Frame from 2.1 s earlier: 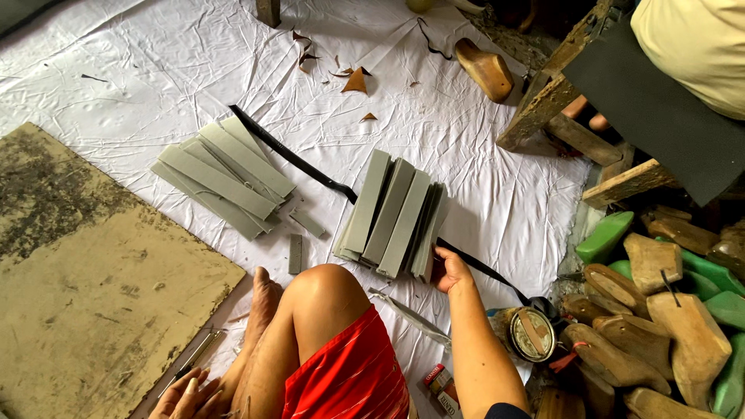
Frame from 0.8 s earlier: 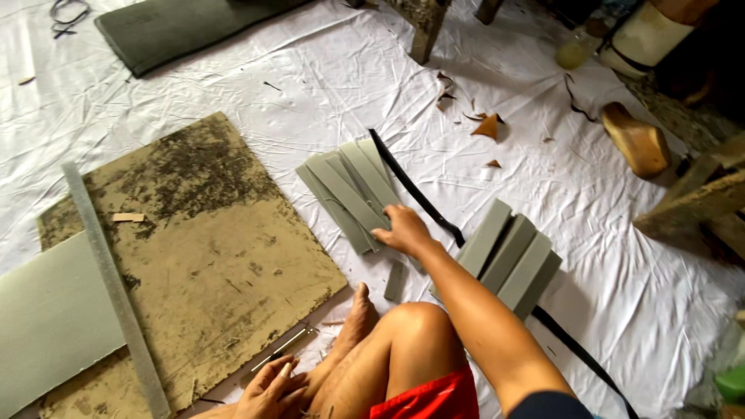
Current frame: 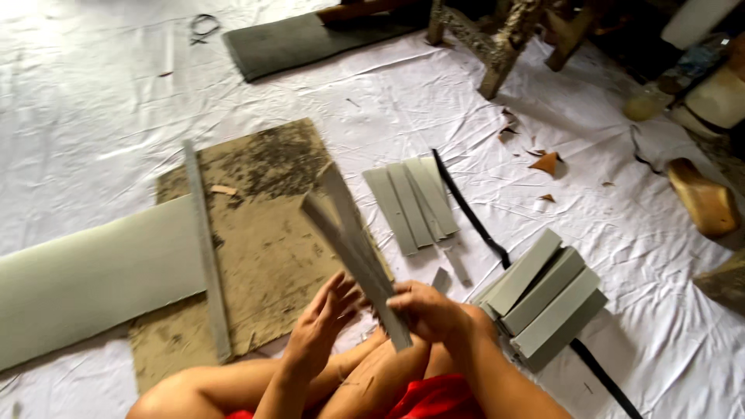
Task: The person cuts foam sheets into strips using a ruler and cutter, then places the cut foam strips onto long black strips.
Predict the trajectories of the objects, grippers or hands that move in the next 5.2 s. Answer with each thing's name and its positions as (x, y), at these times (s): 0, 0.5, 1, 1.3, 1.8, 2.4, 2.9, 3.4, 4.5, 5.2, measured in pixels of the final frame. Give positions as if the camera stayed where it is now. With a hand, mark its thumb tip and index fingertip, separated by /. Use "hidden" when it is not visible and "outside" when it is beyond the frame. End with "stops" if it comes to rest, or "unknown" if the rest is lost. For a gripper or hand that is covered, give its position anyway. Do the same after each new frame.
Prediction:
bunch of grey foam strips: (355, 256) (310, 333) (277, 344) (257, 354) (280, 338) (287, 341) (282, 332) (293, 277) (288, 302) (275, 227)
small bunch of grey foam strips: hidden hidden hidden hidden hidden (396, 209) (393, 206) (351, 208) (301, 296) (289, 223)
left hand: (333, 293)/(350, 282) (316, 338)/(320, 320) (270, 356)/(288, 327) (218, 353)/(284, 308) (303, 336)/(312, 329) (261, 355)/(321, 361) (268, 343)/(310, 352) (298, 272)/(314, 269) (300, 292)/(317, 277) (286, 211)/(305, 207)
right hand: (389, 303)/(373, 302) (337, 324)/(346, 333) (344, 372)/(333, 384) (314, 406)/(322, 397) (323, 367)/(331, 375) (424, 231)/(432, 224) (386, 236)/(399, 217) (360, 234)/(362, 206) (324, 342)/(321, 297) (314, 270)/(312, 229)

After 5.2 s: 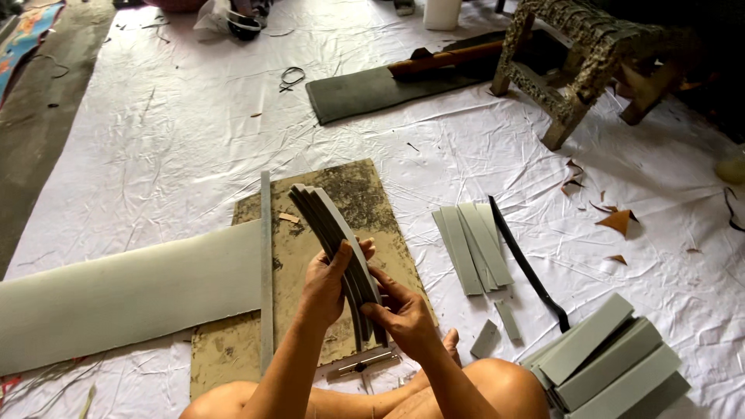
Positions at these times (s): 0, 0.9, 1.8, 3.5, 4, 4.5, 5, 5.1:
bunch of grey foam strips: (335, 258) (463, 323) (664, 417) (659, 412) stops
small bunch of grey foam strips: (348, 256) (461, 322) (671, 417) (659, 412) stops
bunch of grey foam strips: (470, 248) (470, 248) (470, 248) (482, 243) (461, 230) (338, 305) (332, 327) (335, 333)
left hand: (347, 246)/(364, 243) (449, 345)/(468, 316) (348, 360)/(355, 357) (351, 371)/(355, 370) (365, 334)/(374, 330) (355, 314)/(359, 305) (350, 336)/(348, 328) (350, 339)/(351, 331)
right hand: (366, 304)/(368, 265) (501, 384)/(488, 354) outside (487, 263)/(504, 250) (476, 258)/(476, 243) (393, 338)/(395, 338) (373, 369)/(382, 375) (388, 352)/(395, 363)

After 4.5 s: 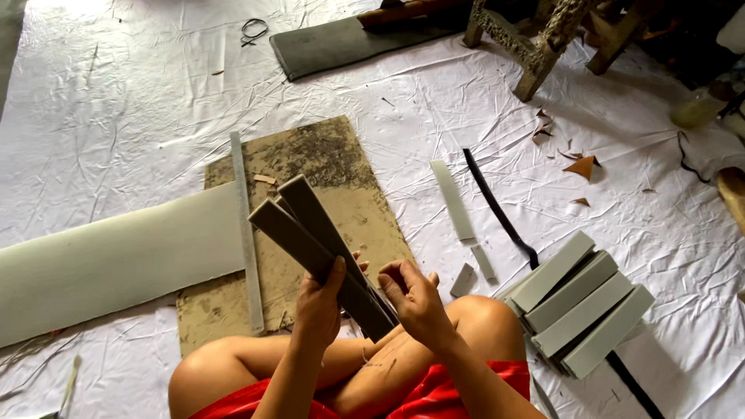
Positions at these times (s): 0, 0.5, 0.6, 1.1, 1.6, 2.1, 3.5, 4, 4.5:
bunch of grey foam strips: (324, 256) (320, 279) (324, 285) (323, 274) (313, 303) (320, 293) (576, 264) (560, 265) (560, 273)
left hand: (342, 261)/(345, 253) (338, 281)/(335, 275) (338, 284)/(338, 277) (341, 284)/(337, 278) (284, 312)/(328, 271) (326, 285)/(336, 272) (431, 280)/(443, 281) unknown
right hand: (379, 279)/(381, 280) (362, 307)/(371, 312) (375, 291)/(382, 301) (360, 332)/(369, 328) (367, 324)/(364, 328) (343, 367)/(371, 338) (576, 277)/(568, 273) (564, 263)/(562, 276) (562, 275)/(583, 282)

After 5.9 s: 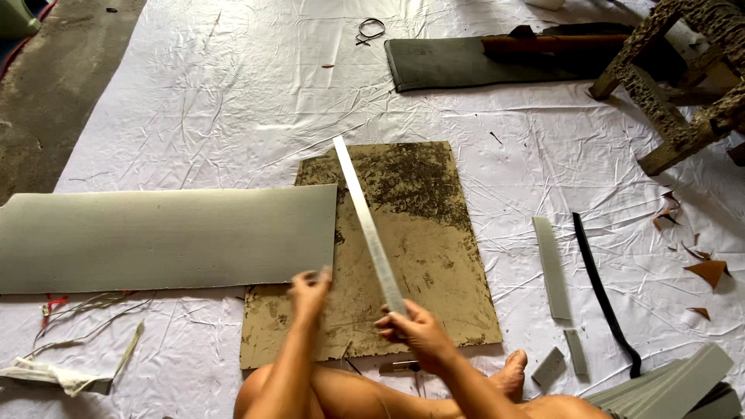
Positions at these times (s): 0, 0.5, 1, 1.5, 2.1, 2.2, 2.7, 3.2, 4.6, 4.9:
metal ruler: (371, 233) (465, 205) (504, 184) (423, 224) (422, 221) (421, 219) (418, 202) (424, 206) (430, 215) (431, 214)
large grey foam sheet: (165, 239) (214, 232) (322, 251) (310, 227) (300, 222) (303, 221) (347, 211) stops
small tan measuring tab: (351, 185) (351, 185) (351, 185) (351, 185) (351, 185) (352, 182) (351, 183) (388, 164) (468, 240) (458, 242)
left hand: (326, 269)/(313, 277) (281, 272)/(260, 264) (416, 284)/(407, 272) (414, 263)/(406, 253) (344, 186)/(331, 181) (349, 180)/(330, 173) (354, 181)/(342, 172) (380, 163)/(375, 164) (420, 254)/(408, 222) (445, 265)/(437, 220)
right hand: (390, 316)/(383, 312) (485, 282)/(471, 279) (489, 287)/(484, 280) (437, 308)/(436, 304) (427, 314)/(450, 304) (425, 312)/(449, 302) (414, 284)/(429, 273) (433, 255)/(435, 251) (476, 243)/(473, 240) (466, 243)/(468, 250)

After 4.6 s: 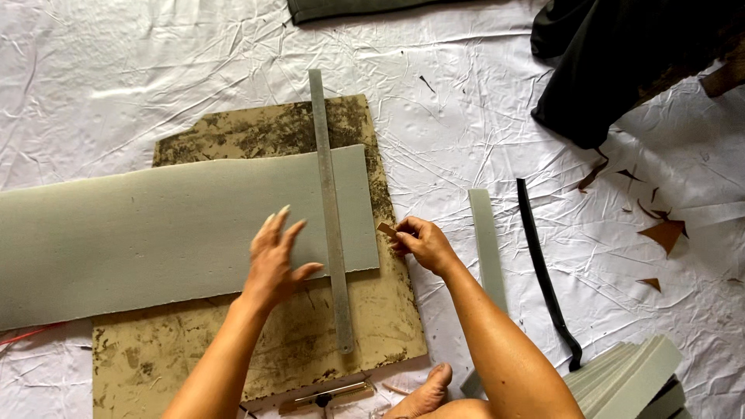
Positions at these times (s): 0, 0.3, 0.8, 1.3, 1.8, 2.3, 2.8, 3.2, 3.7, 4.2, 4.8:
small tan measuring tab: (388, 230) (374, 236) (375, 233) (371, 236) (366, 235) (366, 235) (364, 236) (356, 161) stops
left hand: (319, 264)/(301, 222) (354, 273)/(343, 212) (339, 289)/(343, 210) (350, 275)/(343, 205) (351, 272)/(344, 203) unknown
right hand: (396, 234)/(393, 231) (380, 238)/(385, 245) (374, 242)/(374, 222) (382, 234)/(380, 227) (379, 232)/(376, 227) (378, 233)/(375, 230) (376, 229)/(372, 226) (369, 164)/(365, 160) stops

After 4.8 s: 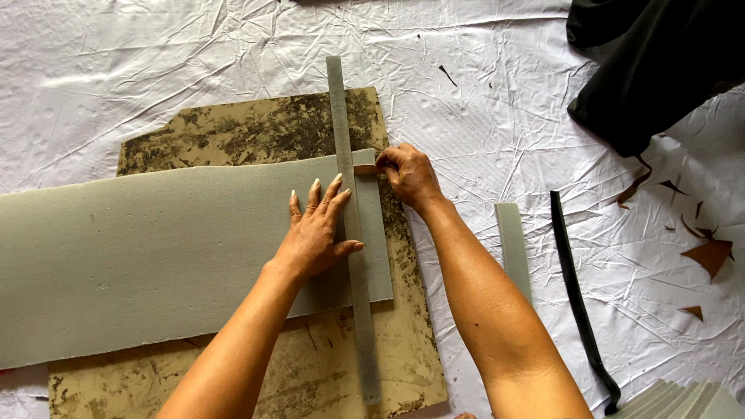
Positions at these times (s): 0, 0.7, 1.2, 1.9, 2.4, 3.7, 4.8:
small tan measuring tab: (365, 170) (382, 269) (380, 279) (412, 269) stops
slim cutter knife: outside outside outside outside hidden (342, 179) (385, 283)
left hand: (363, 248)/(347, 195) (354, 231)/(350, 200) (359, 248)/(350, 200) (355, 268)/(348, 200) (359, 265)/(348, 191) (349, 258)/(343, 198) (356, 264)/(345, 194)
right hand: (382, 168)/(376, 165) (399, 265)/(394, 263) (396, 276)/(392, 274) outside outside (357, 193)/(356, 159) (378, 282)/(398, 277)

